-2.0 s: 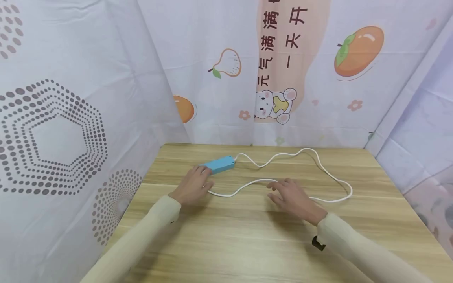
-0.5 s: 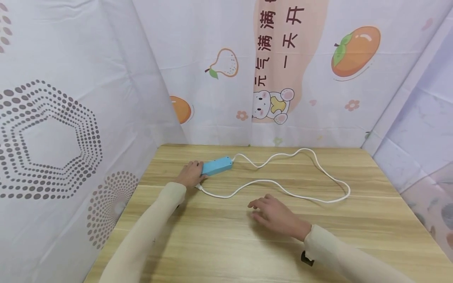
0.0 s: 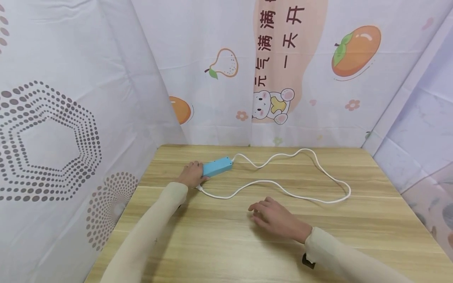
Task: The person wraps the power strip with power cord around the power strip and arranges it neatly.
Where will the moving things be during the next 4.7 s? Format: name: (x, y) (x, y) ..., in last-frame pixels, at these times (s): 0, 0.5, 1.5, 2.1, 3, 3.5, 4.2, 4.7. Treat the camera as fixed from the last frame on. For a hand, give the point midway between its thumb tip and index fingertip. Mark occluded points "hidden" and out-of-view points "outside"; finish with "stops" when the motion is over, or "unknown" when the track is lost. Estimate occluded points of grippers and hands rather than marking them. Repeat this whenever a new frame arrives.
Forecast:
blue power strip with white cord: (214, 167) (214, 167) (222, 178) (222, 186) (231, 193) (230, 198) (230, 193) (232, 197)
left hand: (202, 173) (202, 170) (208, 182) (209, 190) (221, 199) (222, 202) (221, 200) (223, 203)
right hand: (250, 217) (250, 218) (250, 211) (260, 189) (256, 195) (255, 201) (252, 206) (252, 207)

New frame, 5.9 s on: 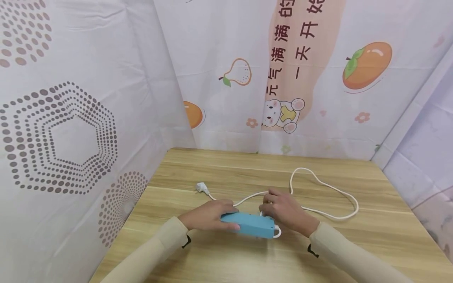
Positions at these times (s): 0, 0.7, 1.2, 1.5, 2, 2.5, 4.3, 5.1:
blue power strip with white cord: (247, 224) (248, 214) (243, 200) (243, 202) (242, 202) (237, 194) (248, 217) (249, 227)
left hand: (238, 225) (238, 217) (234, 207) (232, 208) (231, 208) (228, 201) (238, 223) (238, 232)
right hand: (261, 216) (259, 204) (257, 199) (257, 202) (259, 203) (259, 209) (266, 220) (262, 222)

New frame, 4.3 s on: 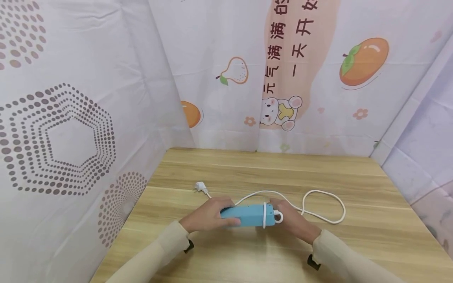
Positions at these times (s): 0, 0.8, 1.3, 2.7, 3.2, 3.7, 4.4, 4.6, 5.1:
blue power strip with white cord: (246, 215) (247, 225) (247, 226) (239, 201) (237, 197) (237, 193) (237, 192) (236, 190) (243, 199)
left hand: (236, 222) (236, 230) (237, 230) (230, 207) (227, 205) (228, 201) (230, 199) (230, 198) (236, 206)
right hand: (264, 218) (260, 220) (259, 217) (257, 203) (256, 205) (259, 208) (258, 211) (257, 214) (255, 216)

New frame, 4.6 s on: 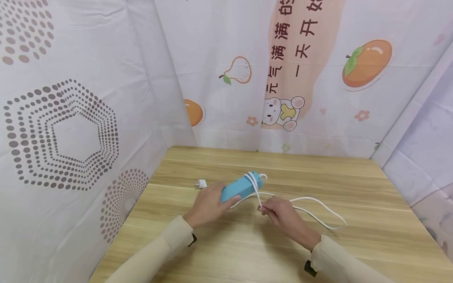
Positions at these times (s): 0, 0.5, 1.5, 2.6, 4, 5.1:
blue power strip with white cord: (238, 189) (245, 198) (248, 210) (251, 231) (246, 215) (242, 198)
left hand: (232, 197) (237, 204) (239, 218) (241, 235) (238, 220) (234, 206)

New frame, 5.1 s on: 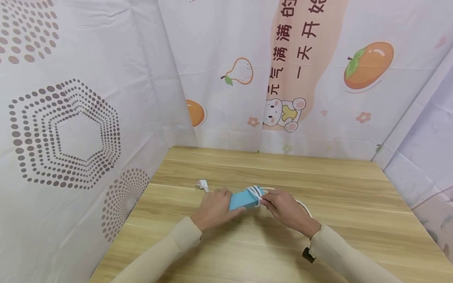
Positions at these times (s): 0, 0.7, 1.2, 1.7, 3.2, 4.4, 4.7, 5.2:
blue power strip with white cord: (243, 199) (241, 194) (239, 192) (241, 192) (249, 216) (248, 226) (248, 222) (248, 219)
left hand: (234, 206) (233, 203) (233, 200) (235, 199) (242, 221) (238, 231) (238, 227) (238, 225)
right hand: (260, 206) (260, 212) (259, 214) (258, 215) (263, 216) (256, 213) (255, 211) (254, 208)

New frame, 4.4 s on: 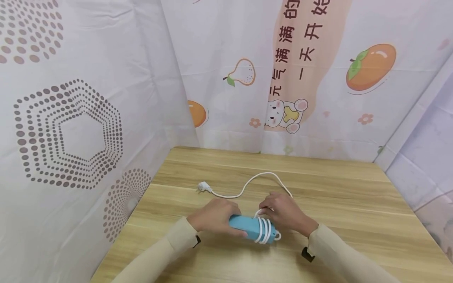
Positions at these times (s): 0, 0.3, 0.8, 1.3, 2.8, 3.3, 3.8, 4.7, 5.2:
blue power strip with white cord: (250, 227) (250, 223) (250, 220) (246, 212) (236, 190) (236, 189) (239, 189) (246, 198) (247, 213)
left hand: (240, 232) (240, 228) (240, 226) (238, 219) (228, 199) (229, 197) (233, 197) (240, 206) (240, 218)
right hand: (258, 214) (257, 212) (256, 209) (256, 206) (256, 211) (255, 216) (254, 219) stops

